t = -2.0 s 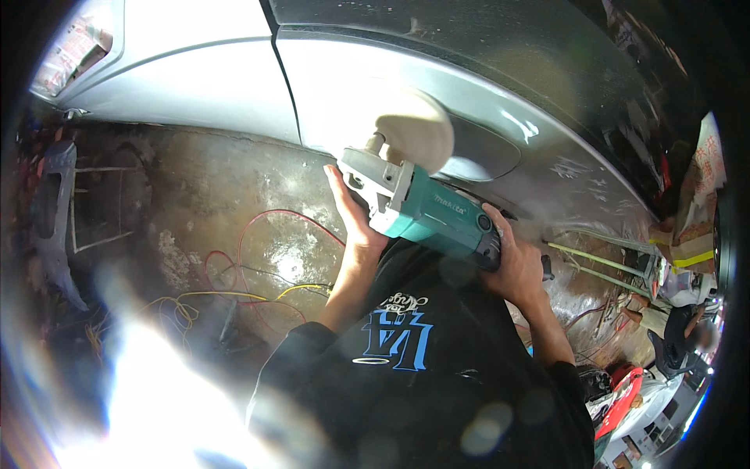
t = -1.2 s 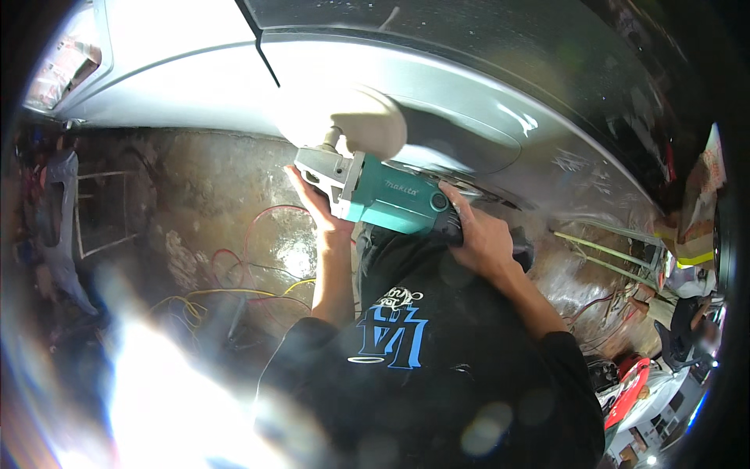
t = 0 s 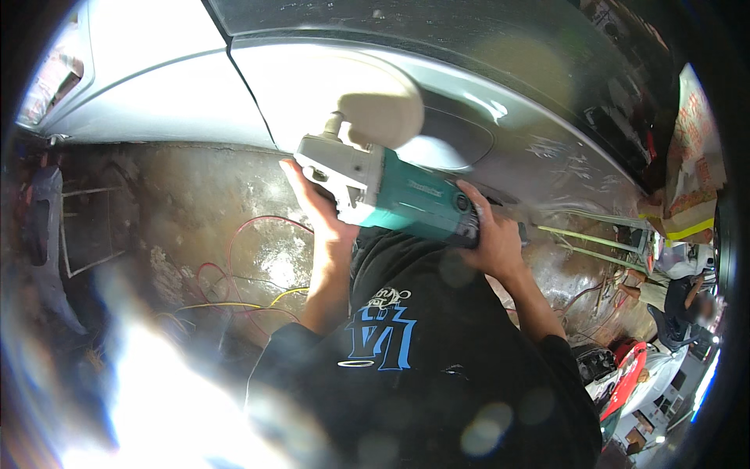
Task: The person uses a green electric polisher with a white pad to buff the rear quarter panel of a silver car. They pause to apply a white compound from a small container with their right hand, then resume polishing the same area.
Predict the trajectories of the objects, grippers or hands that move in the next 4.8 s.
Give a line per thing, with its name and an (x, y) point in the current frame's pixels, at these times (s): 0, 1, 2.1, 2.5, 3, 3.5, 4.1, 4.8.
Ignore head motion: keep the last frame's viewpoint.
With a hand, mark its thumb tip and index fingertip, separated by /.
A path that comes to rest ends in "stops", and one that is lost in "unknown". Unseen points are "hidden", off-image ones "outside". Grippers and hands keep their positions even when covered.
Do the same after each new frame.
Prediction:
green electric polisher with white pad: (381, 182) (345, 178) (395, 199) (387, 191) (457, 204) (443, 204) (449, 203) (463, 218)
left hand: (279, 164)/(314, 138) (252, 169)/(284, 144) (326, 174)/(342, 176) (304, 168)/(321, 154) (375, 171)/(398, 159) (356, 178)/(371, 156) (346, 179)/(377, 153) (359, 195)/(400, 175)
right hand: (463, 245)/(464, 182) (421, 224)/(423, 172) (455, 244)/(458, 195) (447, 239)/(451, 187) (500, 255)/(514, 208) (499, 252)/(510, 203) (514, 257)/(524, 206) (530, 298)/(546, 231)

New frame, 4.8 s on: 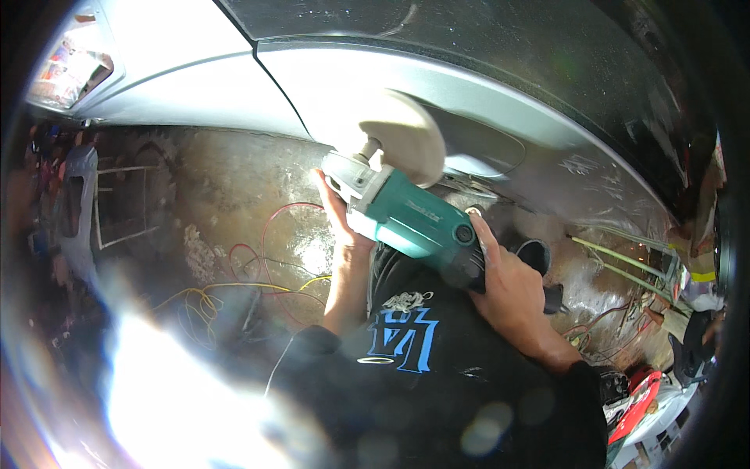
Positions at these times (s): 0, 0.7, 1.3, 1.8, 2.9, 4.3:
green electric polisher with white pad: (393, 197) (358, 195) (336, 185) (452, 210) (369, 198) (493, 202)
left hand: (310, 174)/(348, 159) (286, 169)/(324, 151) (243, 163)/(280, 139) (371, 176)/(399, 161) (296, 182)/(317, 162) (530, 233)/(509, 204)
right hand: (471, 288)/(479, 215) (440, 313)/(449, 222) (431, 289)/(440, 208) (507, 267)/(524, 221) (431, 253)/(440, 204) (444, 251)/(473, 221)

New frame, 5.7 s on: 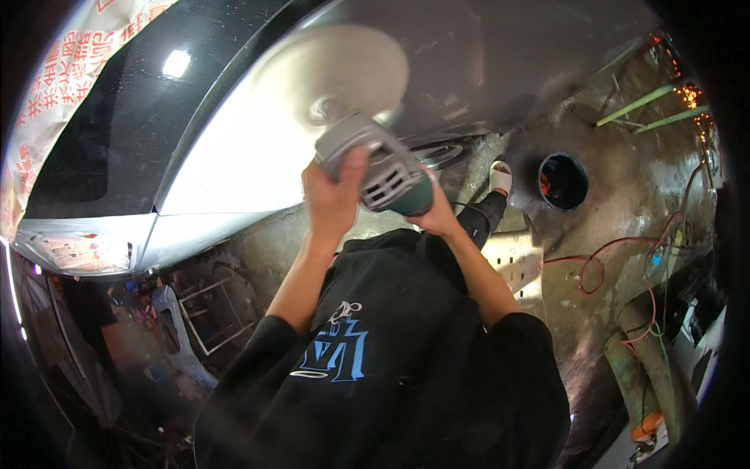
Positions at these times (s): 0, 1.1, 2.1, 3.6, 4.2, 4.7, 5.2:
green electric polisher with white pad: (363, 152) (361, 166) (480, 136) (489, 132) (443, 118) (536, 86) (462, 125)
left hand: (361, 148)/(356, 143) (362, 164)/(349, 157) (389, 139)/(414, 130) (378, 161)/(396, 133) (275, 176)/(314, 121) (405, 93)/(421, 84) (294, 182)/(332, 133)
right hand: (406, 217)/(412, 165) (395, 229)/(402, 182) (568, 169)/(546, 110) (608, 154)/(568, 87) (608, 147)/(563, 53) (626, 139)/(607, 61) (599, 162)/(565, 72)

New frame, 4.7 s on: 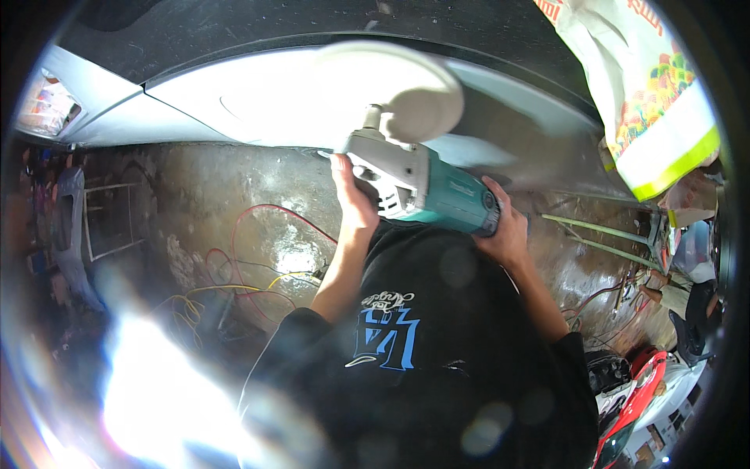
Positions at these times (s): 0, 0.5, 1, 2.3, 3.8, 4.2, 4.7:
green electric polisher with white pad: (412, 174) (352, 177) (272, 186) (255, 179) (366, 163) (304, 154) (243, 167)
left hand: (329, 154)/(350, 141) (257, 169)/(288, 146) (205, 181)/(232, 156) (184, 170)/(219, 140) (285, 148)/(308, 130) (219, 152)/(245, 134) (185, 166)/(209, 145)
right hand: (475, 226)/(487, 178) (439, 230)/(438, 174) (369, 223)/(353, 170) (360, 227)/(347, 162) (428, 217)/(440, 170) (386, 201)/(382, 151) (331, 197)/(313, 148)

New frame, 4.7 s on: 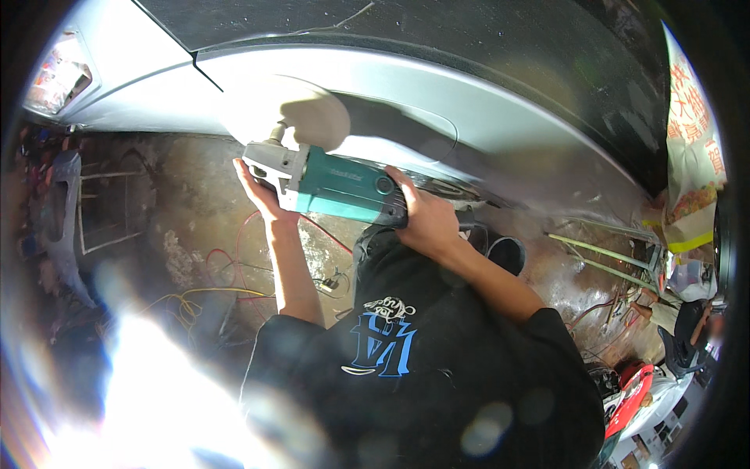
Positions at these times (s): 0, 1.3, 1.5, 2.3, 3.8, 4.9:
green electric polisher with white pad: (311, 176) (361, 178) (454, 194) (350, 177) (505, 234) (354, 178)
left hand: (235, 162)/(265, 143) (289, 160)/(311, 152) (423, 173)/(421, 171) (268, 154)/(295, 139) (453, 209)/(461, 194) (257, 165)/(296, 147)
right hand: (403, 222)/(395, 169) (418, 222)/(428, 175) (470, 239)/(493, 202) (418, 225)/(427, 176) (542, 275)/(552, 236) (444, 232)/(448, 179)

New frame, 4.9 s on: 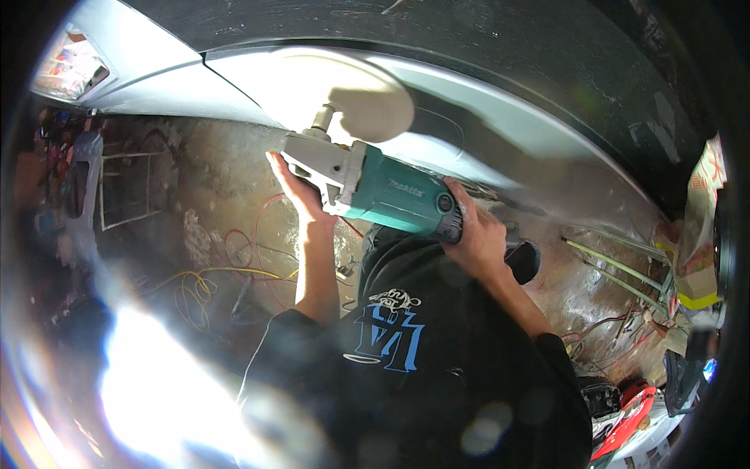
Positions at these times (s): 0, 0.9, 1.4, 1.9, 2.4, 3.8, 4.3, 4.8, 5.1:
green electric polisher with white pad: (357, 174) (324, 164) (343, 172) (455, 204) (403, 199) (389, 182) (321, 176) (448, 213) (333, 171)
left hand: (263, 158)/(303, 140) (244, 145)/(280, 129) (262, 152)/(295, 135) (384, 173)/(409, 160) (336, 169)/(364, 164) (333, 164)/(346, 161) (251, 158)/(280, 140) (414, 203)/(429, 199) (294, 156)/(303, 149)
right hand: (448, 232)/(453, 178) (399, 254)/(406, 176) (436, 232)/(430, 176) (493, 260)/(512, 219) (456, 252)/(471, 210) (433, 227)/(450, 186) (404, 227)/(401, 173) (466, 266)/(495, 233) (364, 221)/(387, 185)

